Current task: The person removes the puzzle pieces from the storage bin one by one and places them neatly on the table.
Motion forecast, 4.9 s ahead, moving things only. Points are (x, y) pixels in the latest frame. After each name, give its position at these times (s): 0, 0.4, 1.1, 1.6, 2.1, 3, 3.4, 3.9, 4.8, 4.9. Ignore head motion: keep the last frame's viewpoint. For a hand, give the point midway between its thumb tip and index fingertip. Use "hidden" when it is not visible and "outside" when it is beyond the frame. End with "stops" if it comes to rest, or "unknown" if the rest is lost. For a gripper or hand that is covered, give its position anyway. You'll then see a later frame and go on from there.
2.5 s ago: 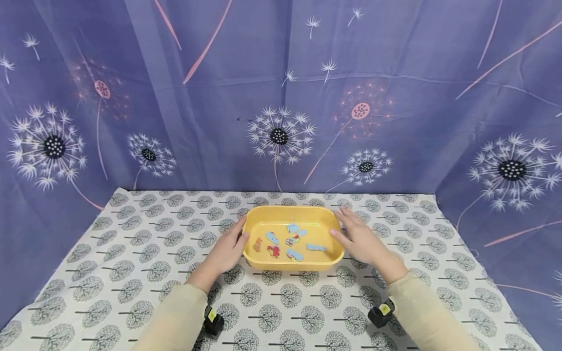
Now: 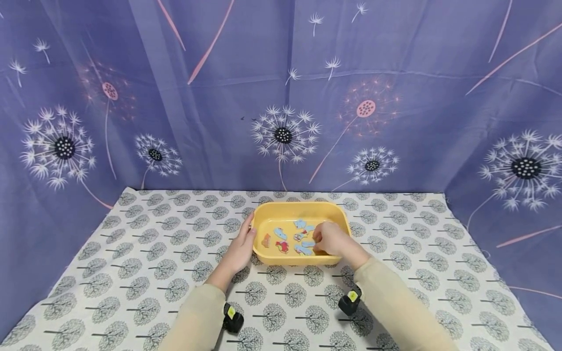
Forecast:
long light blue puzzle piece: (309, 245) (309, 245) (314, 233) (326, 225) (342, 224) (376, 225) stops
right hand: (318, 246) (317, 247) (319, 230) (335, 223) (353, 216) (387, 217) (391, 222) (390, 225) (396, 227) (398, 227)

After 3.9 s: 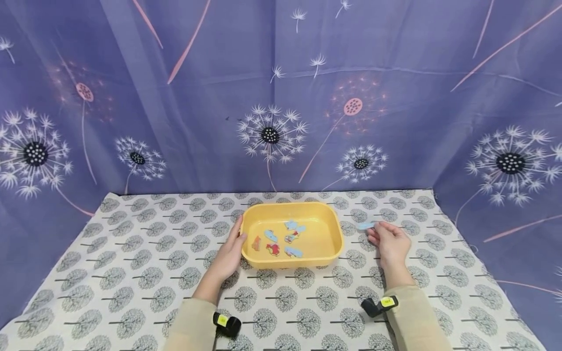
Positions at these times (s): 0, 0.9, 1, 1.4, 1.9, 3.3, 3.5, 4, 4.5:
right hand: (380, 223) (386, 225) (388, 225) (383, 220) (355, 211) (295, 234) (295, 239) (294, 252) (297, 253)

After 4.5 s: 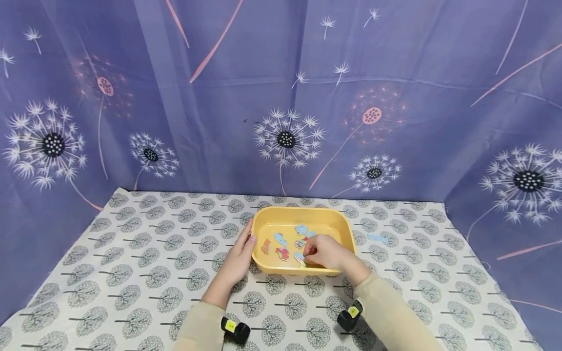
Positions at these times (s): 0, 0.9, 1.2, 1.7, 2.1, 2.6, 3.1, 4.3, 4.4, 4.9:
light blue puzzle piece with yellow tab: (301, 257) (301, 257) (300, 257) (308, 244) (316, 238) (329, 229) (351, 225) (399, 230) (402, 231) (406, 236)
right hand: (308, 260) (307, 259) (307, 261) (313, 248) (320, 241) (334, 228) (360, 226) (410, 231) (411, 232) (416, 237)

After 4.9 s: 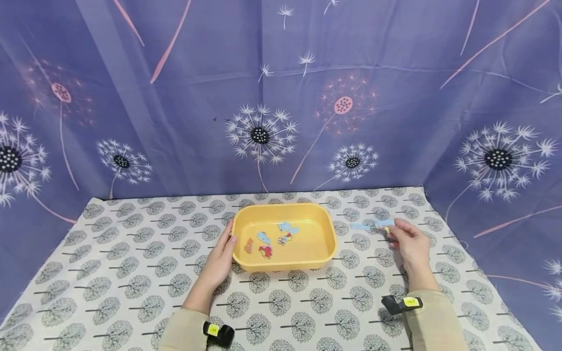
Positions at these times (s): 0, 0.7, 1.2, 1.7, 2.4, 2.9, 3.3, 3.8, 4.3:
right hand: (396, 224) (395, 226) (404, 225) (400, 221) (365, 213) (336, 211) (318, 213) (298, 221) (293, 223)

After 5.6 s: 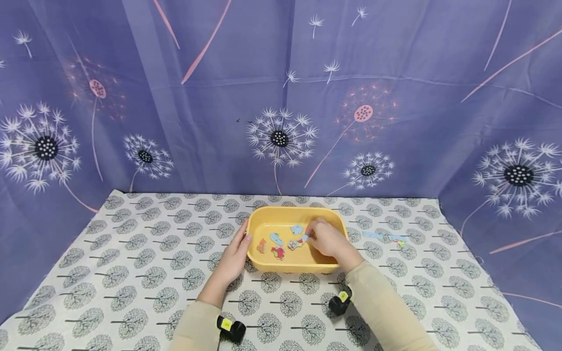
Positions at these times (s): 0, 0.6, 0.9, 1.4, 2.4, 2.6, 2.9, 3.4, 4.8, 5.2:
blue, red and grey puzzle piece: (299, 241) (294, 235) (297, 232) (309, 226) (354, 225) (366, 226) (381, 228) (403, 231) (425, 236) (425, 239)
right hand: (310, 238) (308, 236) (310, 227) (323, 218) (369, 218) (380, 218) (396, 222) (418, 226) (445, 232) (448, 232)

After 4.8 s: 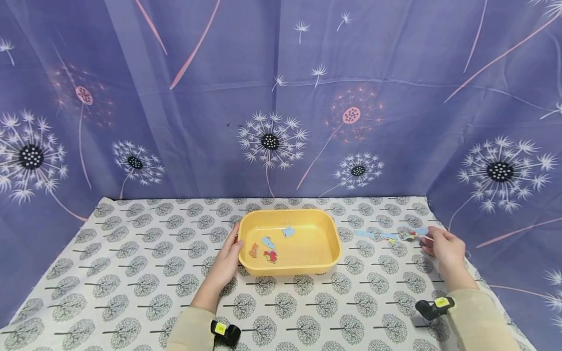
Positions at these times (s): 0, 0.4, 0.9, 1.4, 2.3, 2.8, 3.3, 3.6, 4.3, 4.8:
right hand: (433, 228) (436, 229) (429, 224) (411, 220) (377, 214) (356, 211) (332, 209) (316, 212) (293, 217) (293, 227)

